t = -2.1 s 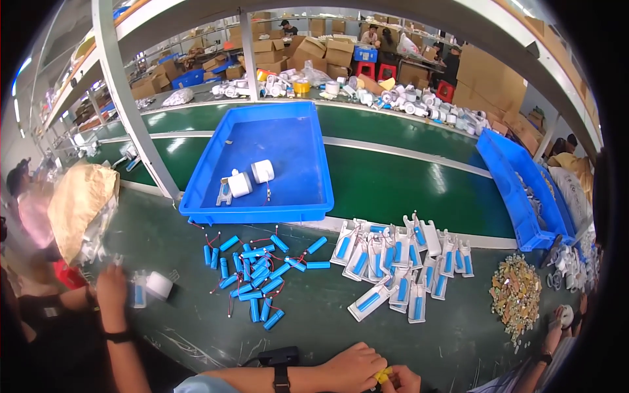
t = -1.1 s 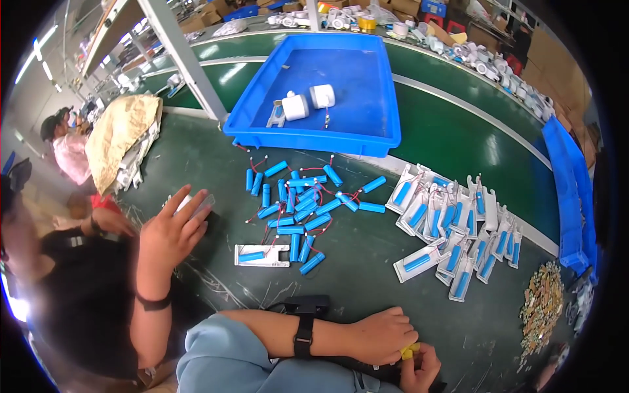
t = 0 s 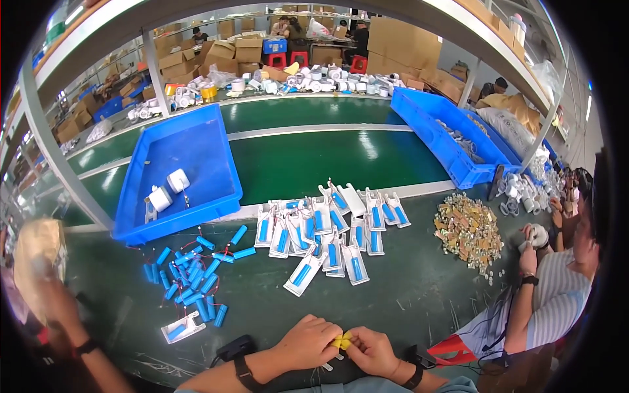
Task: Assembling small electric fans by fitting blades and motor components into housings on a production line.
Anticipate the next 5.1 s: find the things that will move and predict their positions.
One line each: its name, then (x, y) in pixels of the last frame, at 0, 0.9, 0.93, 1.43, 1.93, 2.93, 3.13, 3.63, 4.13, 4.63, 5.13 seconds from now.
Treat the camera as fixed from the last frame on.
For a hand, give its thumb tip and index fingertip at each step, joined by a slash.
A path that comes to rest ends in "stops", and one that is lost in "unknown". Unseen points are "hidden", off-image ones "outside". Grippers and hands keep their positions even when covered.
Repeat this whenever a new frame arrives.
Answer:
white fan head with wired circuit board: hidden hidden hidden hidden hidden (435, 266) (434, 266) (381, 305) (362, 297) (362, 299) (357, 308)
white handle shell with blue battery: (329, 362) (331, 363) (331, 363) (331, 364) (331, 361) (331, 356) (332, 357) (331, 347) (329, 352) (328, 353) (322, 361)
right hand: (345, 347)/(346, 337) (346, 347)/(347, 339) (346, 347)/(346, 338) (343, 348)/(344, 339) (343, 349)/(344, 340) (455, 287)/(465, 276) (451, 287)/(454, 280) (359, 336)/(348, 337) (349, 345)/(338, 346) (345, 350)/(338, 347) (344, 355)/(336, 351)

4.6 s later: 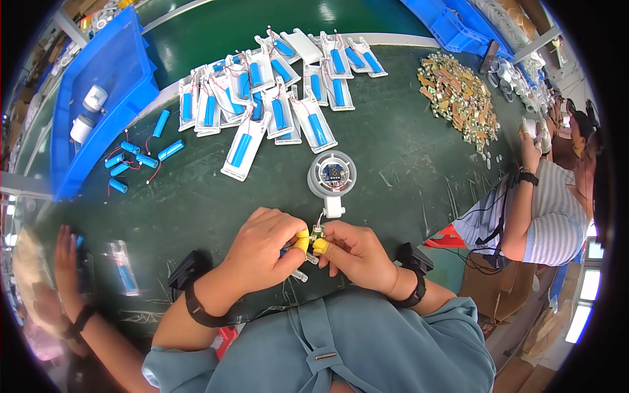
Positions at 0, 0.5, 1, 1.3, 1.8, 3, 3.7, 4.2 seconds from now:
white fan head with wired circuit board: (332, 174) (328, 186) (328, 185) (325, 190) (323, 192) (344, 202) (238, 251) (84, 249)
white handle shell with blue battery: (292, 263) (289, 277) (297, 278) (287, 277) (287, 275) (293, 277) (181, 283) (83, 289)
left hand: (296, 247)/(301, 235) (293, 256)/(299, 244) (294, 254)/(301, 243) (291, 257)/(296, 246) (286, 260)/(298, 250) (306, 256)/(305, 248) (166, 271)/(170, 259) (187, 247)/(186, 224)
right hand: (321, 246)/(312, 242) (320, 253)/(310, 248) (321, 249)/(311, 243) (321, 253)/(311, 248) (322, 256)/(307, 253) (352, 220)/(355, 173) (338, 253)/(346, 204) (341, 249)/(339, 213)

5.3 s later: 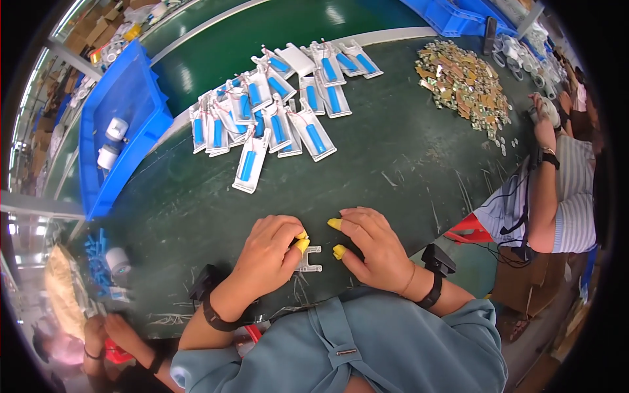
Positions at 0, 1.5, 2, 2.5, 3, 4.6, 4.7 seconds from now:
white fan head with wired circuit board: hidden (397, 107) (390, 122) (386, 132) (353, 202) (349, 208) (349, 209)
white handle shell with blue battery: (301, 258) (299, 267) (298, 269) stops
left hand: (296, 248)/(300, 234) (302, 256)/(303, 246) (300, 258)/(302, 248) (298, 259)/(301, 248) stops
right hand: (346, 250)/(338, 224) (413, 79)/(391, 67) (426, 153)/(423, 152) (397, 185)/(382, 188) (327, 247)/(316, 252) (327, 254)/(317, 249) (327, 256)/(317, 250)

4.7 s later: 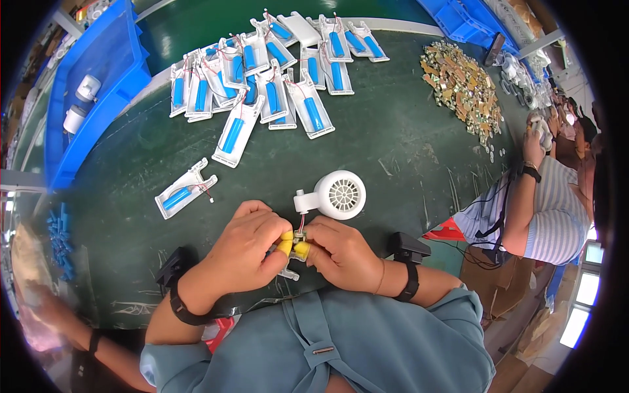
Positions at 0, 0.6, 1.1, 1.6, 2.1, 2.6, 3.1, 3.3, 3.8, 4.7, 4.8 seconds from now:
white fan head with wired circuit board: (340, 195) (325, 202) (322, 201) (325, 198) (325, 182) (296, 186) (104, 257) (79, 252) stops
white handle shell with blue battery: (285, 263) (274, 269) (272, 270) (273, 267) (264, 253) (245, 256) (98, 251) (65, 246) stops
white handle shell with blue battery: (183, 191) (183, 191) (183, 191) (183, 191) (183, 191) (183, 191) (183, 191) (190, 186) (257, 211) stops
left hand: (277, 247)/(287, 235) (271, 258)/(283, 247) (267, 256)/(283, 243) (273, 257)/(285, 247) (260, 242)/(269, 228) (237, 246)/(246, 231) (86, 248)/(77, 231) (183, 220)/(187, 197) (313, 232)/(317, 225) (302, 235)/(302, 220) (294, 237)/(299, 223)
right hand: (313, 243)/(302, 236) (305, 254)/(294, 255) (304, 255)/(293, 254) (329, 221)/(354, 164) (329, 214)/(360, 152) (329, 221)/(353, 163) (338, 222)/(345, 177) (342, 220)/(345, 180) (345, 223)/(341, 203) (322, 228)/(315, 217) (323, 226)/(317, 215)

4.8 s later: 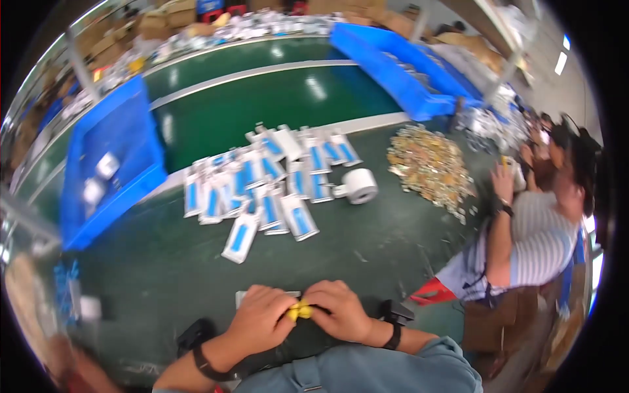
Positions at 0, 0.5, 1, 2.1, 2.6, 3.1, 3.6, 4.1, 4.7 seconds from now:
white fan head with wired circuit board: (360, 186) (360, 186) (357, 214) (331, 271) (329, 271) (324, 274) (313, 274) (313, 273) (248, 349)
white handle shell with blue battery: (258, 298) (263, 299) (259, 296) (255, 299) (255, 302) (253, 301) (255, 301) (256, 300) (178, 341)
left hand: (291, 316)/(294, 305) (290, 318)/(296, 308) (283, 310)/(290, 300) (285, 317)/(289, 305) (285, 321)/(292, 307) (273, 319)/(285, 308) (268, 321)/(280, 312) (269, 319)/(277, 309) (189, 361)/(196, 352)
right hand: (315, 307)/(309, 298) (336, 198)/(331, 185) (357, 262)/(346, 257) (308, 315)/(300, 317) (308, 316)/(305, 316) (307, 318)/(296, 319) (295, 316)/(286, 319) (305, 326)/(294, 325) (317, 347)/(310, 343)

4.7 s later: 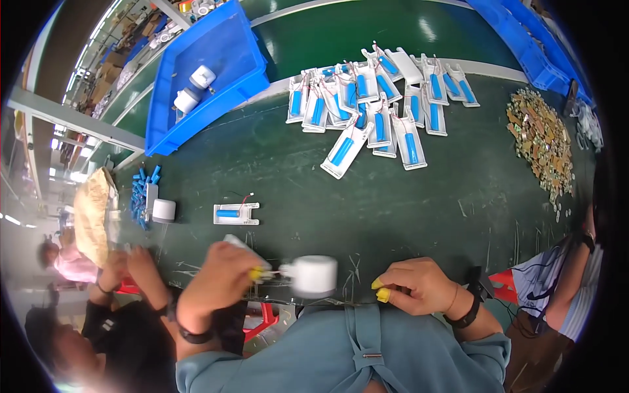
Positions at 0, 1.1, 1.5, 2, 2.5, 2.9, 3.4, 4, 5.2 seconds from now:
white fan head with wired circuit board: (313, 276) (162, 240) (162, 240) (162, 240) (162, 240) (162, 240) (162, 240) (162, 240) hidden
white handle shell with blue battery: (244, 253) hidden hidden hidden hidden hidden (142, 235) (142, 235) hidden
white handle shell with blue battery: (235, 213) (339, 249) (346, 251) (345, 247) (346, 247) (349, 254) (330, 228) (333, 245) (333, 245)
white handle shell with blue battery: hidden hidden hidden hidden hidden (231, 221) (231, 221) (267, 212) (397, 81)
left hand: (248, 276)/(259, 268) (340, 239)/(352, 233) (352, 242)/(361, 233) (347, 237)/(353, 230) (358, 239)/(362, 231) (363, 247)/(367, 236) (376, 243)/(376, 231) (260, 228)/(272, 198) (378, 87)/(384, 67)
right hand: (384, 294)/(380, 288) (374, 284)/(369, 278) (375, 280)/(370, 274) (373, 280)/(368, 273) (376, 275)/(370, 269) (381, 280)/(372, 271) (393, 272)/(386, 267) (389, 273)/(380, 266) (375, 275)/(364, 268)

